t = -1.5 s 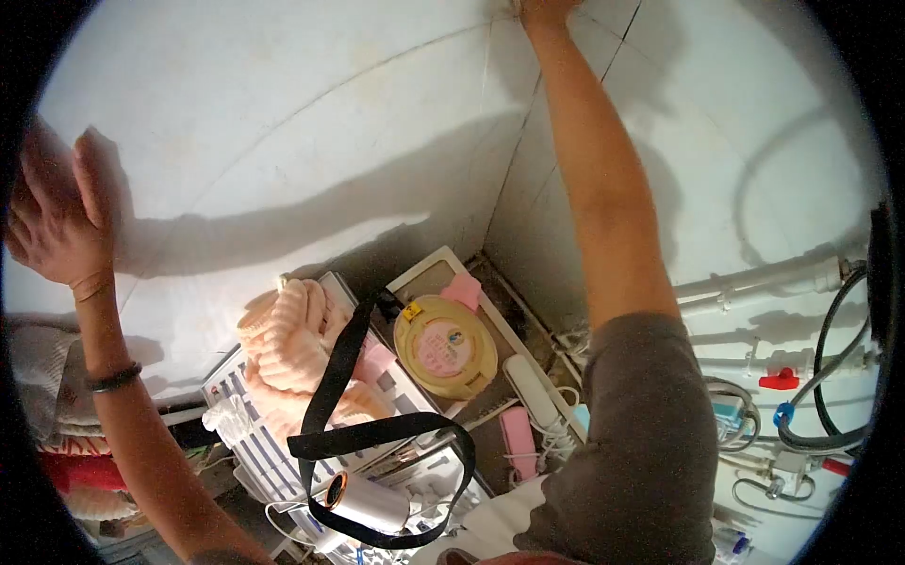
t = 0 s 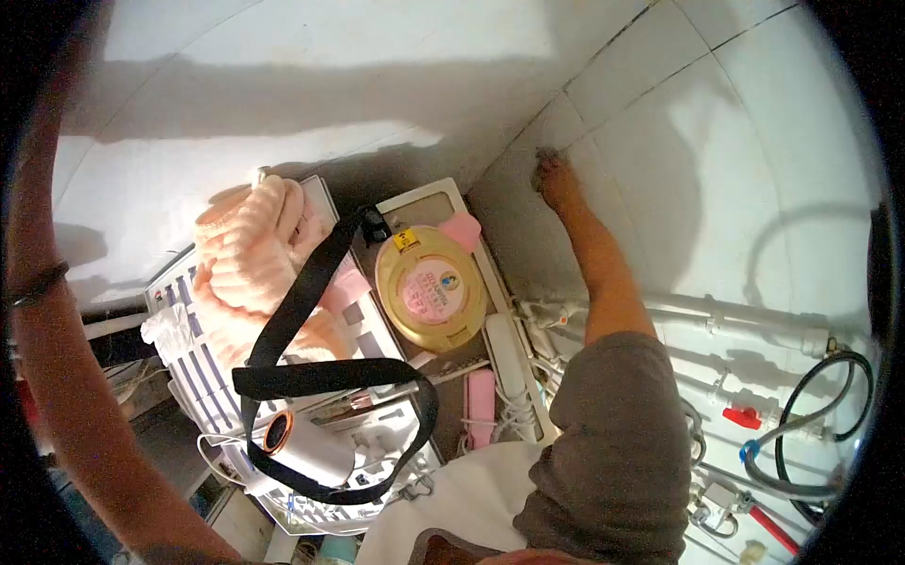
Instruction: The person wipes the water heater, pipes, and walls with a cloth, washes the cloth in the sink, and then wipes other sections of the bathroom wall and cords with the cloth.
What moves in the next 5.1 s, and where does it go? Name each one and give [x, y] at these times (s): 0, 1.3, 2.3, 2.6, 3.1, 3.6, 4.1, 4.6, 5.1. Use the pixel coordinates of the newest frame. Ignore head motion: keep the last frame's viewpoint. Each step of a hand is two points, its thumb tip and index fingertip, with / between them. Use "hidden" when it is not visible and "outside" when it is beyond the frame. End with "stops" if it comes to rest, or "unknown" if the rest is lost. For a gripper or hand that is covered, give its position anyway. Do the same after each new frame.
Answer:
grey-beige cleaning cloth: [544, 165] hidden [507, 34] [409, 37] [257, 124] hidden hidden hidden hidden
right hand: [540, 181]/[538, 167] [559, 28]/[589, 19] [469, 58]/[498, 33] [434, 56]/[425, 31] [276, 139]/[253, 119] unknown

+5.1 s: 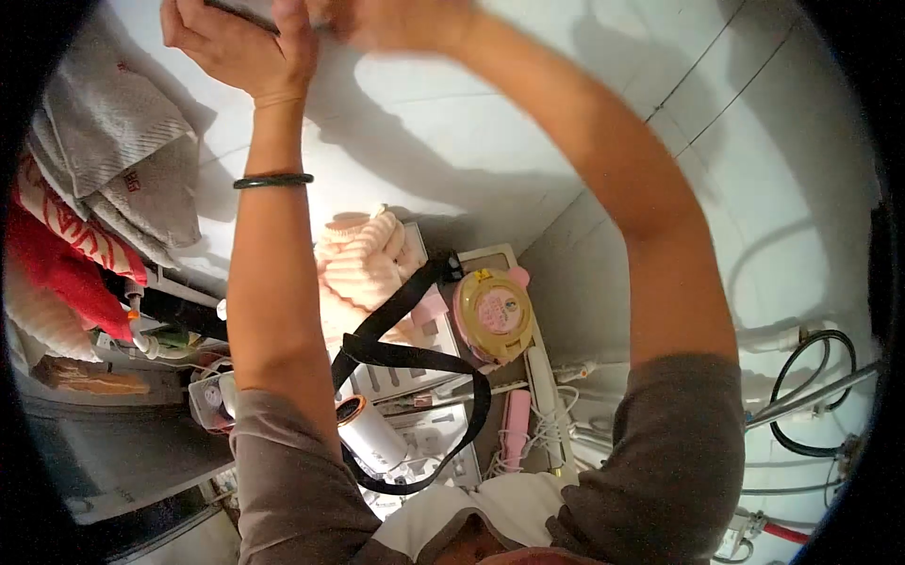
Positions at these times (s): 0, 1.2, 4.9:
grey-beige cleaning cloth: [254, 11] [496, 191] hidden
right hand: outside [493, 194]/[506, 185] unknown

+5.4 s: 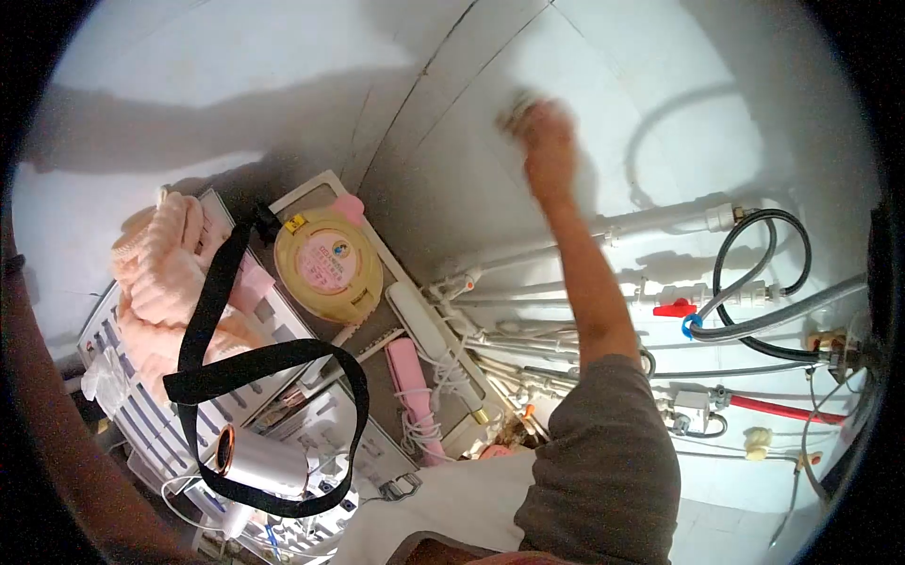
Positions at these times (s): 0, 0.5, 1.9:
grey-beige cleaning cloth: [522, 114] [475, 169] [820, 133]
right hand: [533, 136]/[532, 104] [477, 179]/[470, 157] [781, 73]/[793, 67]

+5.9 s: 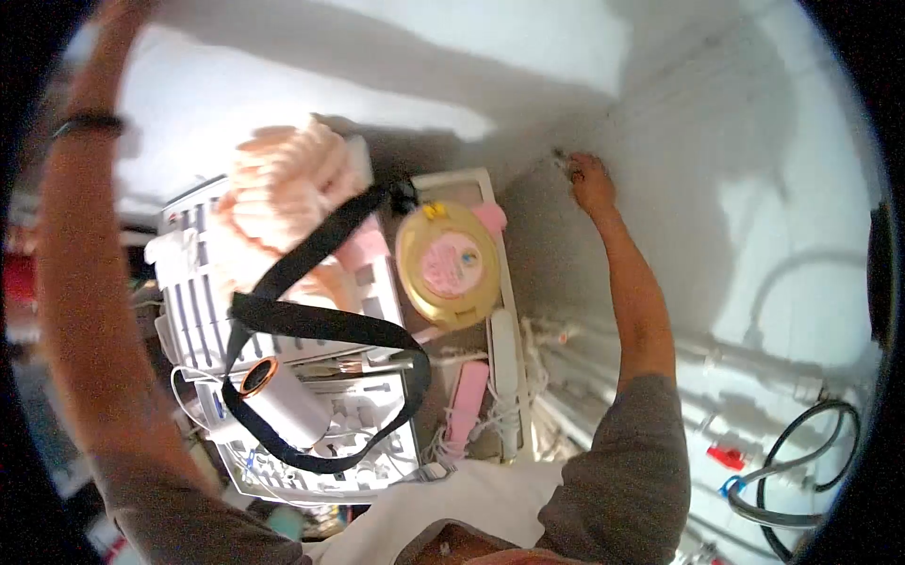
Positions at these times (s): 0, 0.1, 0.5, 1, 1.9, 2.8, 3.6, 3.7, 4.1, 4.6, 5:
grey-beige cleaning cloth: hidden [567, 129] outside [151, 112] hidden hidden outside outside outside outside outside

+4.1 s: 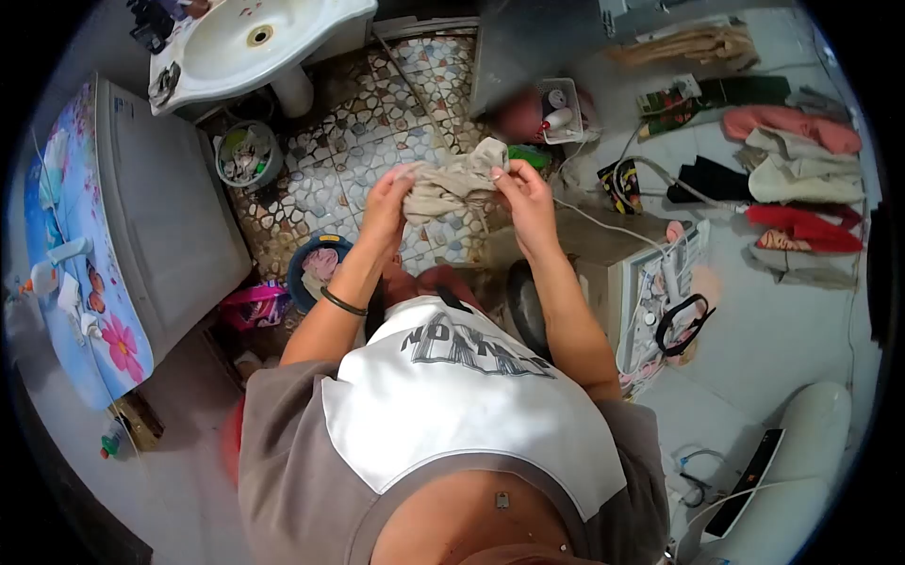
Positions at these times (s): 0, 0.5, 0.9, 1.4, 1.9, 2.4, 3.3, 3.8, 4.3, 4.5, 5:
grey-beige cleaning cloth: [455, 182] [334, 70] [253, 0] [232, 30] [256, 9] [241, 2] [250, 12] [232, 14] [247, 5] [247, 8] [250, 0]
left hand: [410, 177]/[418, 166] [262, 119]/[267, 112] [238, 12]/[265, 5] [231, 23]/[234, 25] [249, 5]/[250, 7] [238, 2]/outside [245, 2]/[257, 1] [244, 16]/[257, 13] [242, 5]/outside [245, 15]/[257, 13] [242, 3]/outside
right hand: [499, 170]/[497, 168] [399, 10]/[386, 3] outside outside outside outside outside/[257, 1] [229, 3]/[232, 6] outside outside outside

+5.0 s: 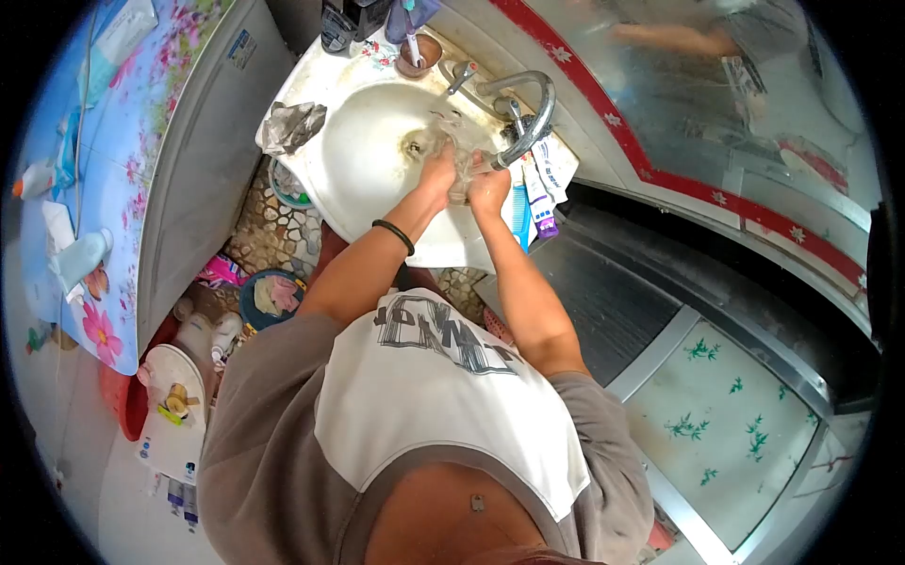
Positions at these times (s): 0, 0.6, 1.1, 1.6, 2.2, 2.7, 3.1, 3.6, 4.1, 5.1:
grey-beige cleaning cloth: [452, 153] [441, 162] [449, 175] [455, 157] [450, 152] [439, 167] [449, 178] [461, 176] [442, 158] [447, 163]
left hand: [446, 138]/[462, 147] [436, 136]/[443, 146] [436, 143]/[442, 152] [427, 123]/[436, 130] [449, 134]/[457, 143] [430, 131]/[429, 138] [443, 145]/[451, 152] [458, 139]/[474, 152] [436, 148]/[454, 153] [431, 135]/[446, 143]
right hand: [465, 157]/[469, 164] [467, 153]/[469, 158] [458, 158]/[465, 168] [464, 162]/[461, 166] [454, 161]/[462, 167] [447, 157]/[447, 155] [448, 158]/[455, 168] [475, 138]/[459, 154] [429, 179]/[441, 180] [461, 166]/[457, 165]

